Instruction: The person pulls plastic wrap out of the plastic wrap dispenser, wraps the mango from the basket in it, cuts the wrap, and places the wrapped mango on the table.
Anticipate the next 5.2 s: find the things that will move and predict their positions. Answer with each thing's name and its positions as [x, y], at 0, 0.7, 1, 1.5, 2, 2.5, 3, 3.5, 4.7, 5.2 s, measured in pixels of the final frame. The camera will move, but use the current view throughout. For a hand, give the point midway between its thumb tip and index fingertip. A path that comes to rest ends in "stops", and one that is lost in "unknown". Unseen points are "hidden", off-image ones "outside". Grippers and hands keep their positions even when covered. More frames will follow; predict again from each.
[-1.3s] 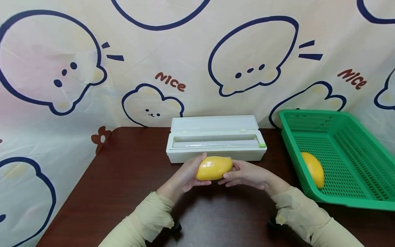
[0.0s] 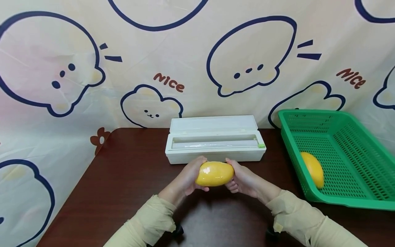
yellow mango in plastic wrap: [215, 174] [213, 173] [213, 177] [215, 177] [213, 175] [215, 176] [205, 178] [158, 159] [137, 165] [137, 166]
left hand: [205, 163] [204, 162] [203, 165] [206, 163] [205, 159] [214, 170] [205, 176] [160, 154] [137, 157] [143, 149]
right hand: [221, 168] [220, 166] [219, 171] [220, 167] [217, 169] [217, 171] [208, 171] [219, 154] [243, 147] [247, 147]

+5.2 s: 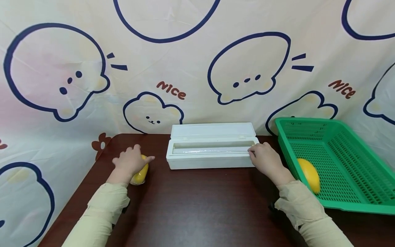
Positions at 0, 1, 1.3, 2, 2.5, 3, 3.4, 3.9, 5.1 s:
clear plastic wrap sheet: hidden [214, 150] [214, 150] [214, 146] [214, 144] [214, 141] [214, 140] [215, 138] [216, 137]
left hand: [144, 154] [173, 151] [172, 150] [171, 144] [170, 140] [169, 136] [168, 134] [165, 130] [161, 127]
right hand: [246, 152] [248, 150] [248, 149] [250, 143] [251, 138] [254, 134] [256, 131] [259, 126] [266, 121]

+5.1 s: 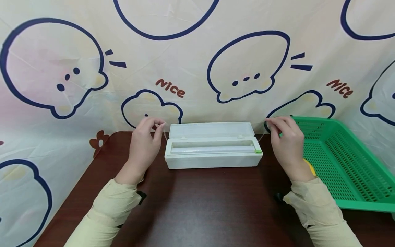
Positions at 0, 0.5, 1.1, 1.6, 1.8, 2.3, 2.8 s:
clear plastic wrap sheet: [215, 135] [216, 144] [218, 160] [218, 176] [217, 179] [215, 182] [215, 182]
left hand: [160, 125] [159, 139] [160, 171] [165, 198] [166, 202] [168, 208] [170, 207]
right hand: [265, 120] [269, 133] [272, 164] [265, 194] [264, 201] [258, 206] [256, 205]

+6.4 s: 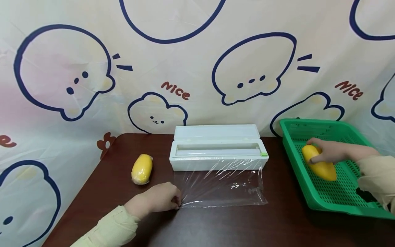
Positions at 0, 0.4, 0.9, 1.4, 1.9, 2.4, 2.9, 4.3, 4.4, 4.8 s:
yellow mango: [319, 163] [317, 149] [303, 146] [261, 156] [236, 165] [221, 178] [217, 187] stops
clear plastic wrap sheet: [221, 185] [221, 185] [221, 185] [221, 184] [220, 185] [220, 191] [220, 187] [226, 176] stops
left hand: [174, 208] [172, 209] [172, 209] [174, 210] [174, 209] [174, 208] [174, 208] [195, 187] [200, 185] [204, 183]
right hand: [306, 154] [298, 141] [281, 138] [244, 154] [220, 165] [207, 178] [205, 189] stops

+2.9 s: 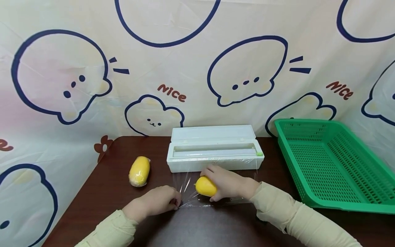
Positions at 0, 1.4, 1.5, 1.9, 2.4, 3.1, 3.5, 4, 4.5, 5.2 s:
clear plastic wrap sheet: [217, 187] [222, 176] [222, 176] [222, 176] [222, 176] [226, 180] [226, 180] [225, 179] [221, 175] [215, 175]
left hand: [172, 208] [192, 187] [197, 185] [201, 183] [205, 186] stops
right hand: [202, 189] [201, 190] [201, 190] [203, 189] [201, 188] [237, 191] [253, 198] [250, 188] [237, 177] [216, 175]

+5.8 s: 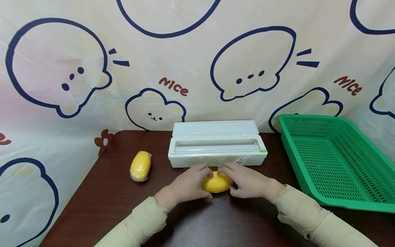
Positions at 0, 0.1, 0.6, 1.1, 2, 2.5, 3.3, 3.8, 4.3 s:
yellow mango: [217, 182] [216, 182] [215, 182] [216, 179] [217, 176] [216, 174] [214, 168] [213, 166] [213, 164]
clear plastic wrap sheet: [217, 169] [217, 169] [216, 166] [217, 165] [217, 164] [216, 163] [214, 160] stops
left hand: [208, 187] [207, 188] [204, 186] [206, 186] [211, 176] [209, 171] [210, 165] [205, 163] [210, 171]
right hand: [220, 181] [219, 183] [214, 182] [214, 179] [218, 174] [223, 167] [212, 176] [213, 166] [214, 166]

